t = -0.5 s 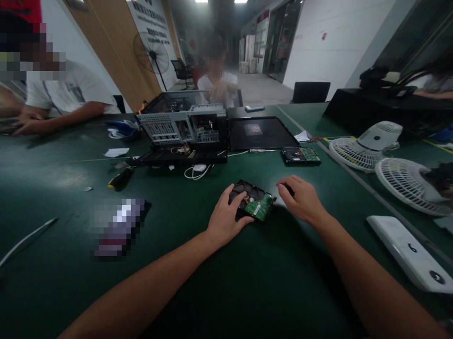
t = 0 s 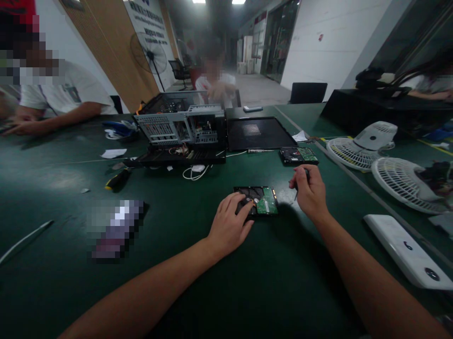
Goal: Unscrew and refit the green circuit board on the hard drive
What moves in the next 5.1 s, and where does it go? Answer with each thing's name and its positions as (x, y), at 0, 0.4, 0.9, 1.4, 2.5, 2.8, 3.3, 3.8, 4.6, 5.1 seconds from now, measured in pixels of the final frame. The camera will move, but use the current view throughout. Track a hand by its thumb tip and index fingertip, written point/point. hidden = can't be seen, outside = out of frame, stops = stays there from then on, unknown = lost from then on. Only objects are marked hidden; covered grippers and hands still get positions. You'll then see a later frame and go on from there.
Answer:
screwdriver with dark green handle: (300, 186) (304, 186) (310, 192) (306, 195) (298, 194) (291, 190) (289, 181) (288, 182) stops
left hand: (249, 220)/(254, 202) (251, 221)/(247, 197) (252, 220)/(244, 193) (253, 221)/(247, 194) (258, 222)/(271, 200) (257, 219)/(267, 198) (254, 214)/(261, 195) stops
right hand: (299, 170)/(295, 170) (304, 167)/(299, 178) (310, 175)/(315, 186) (300, 179)/(307, 188) (297, 172)/(290, 185) (299, 171)/(293, 177) (302, 172)/(298, 167) (296, 175)/(293, 169) (296, 176)/(293, 169) (283, 181)/(286, 165)

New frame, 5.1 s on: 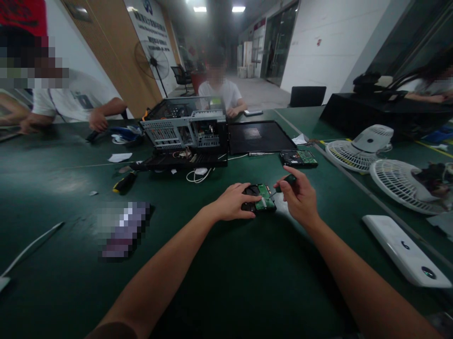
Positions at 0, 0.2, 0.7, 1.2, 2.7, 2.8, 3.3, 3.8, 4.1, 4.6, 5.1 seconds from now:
right hand: (282, 183)/(285, 167) (286, 180)/(284, 171) (297, 175)/(281, 176) (295, 177)/(281, 177) (292, 178)/(281, 174) (291, 179)/(280, 174) (294, 178)/(282, 177) (292, 181)/(285, 178) (295, 175)/(286, 176) (295, 180)/(287, 182) (296, 179)/(285, 181)

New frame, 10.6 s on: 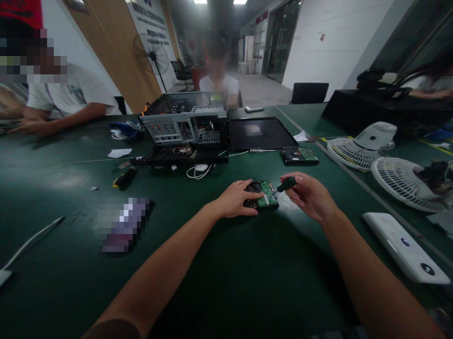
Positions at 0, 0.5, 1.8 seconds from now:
right hand: (294, 177)/(283, 178) (296, 177)/(292, 173) (293, 179)/(290, 175)

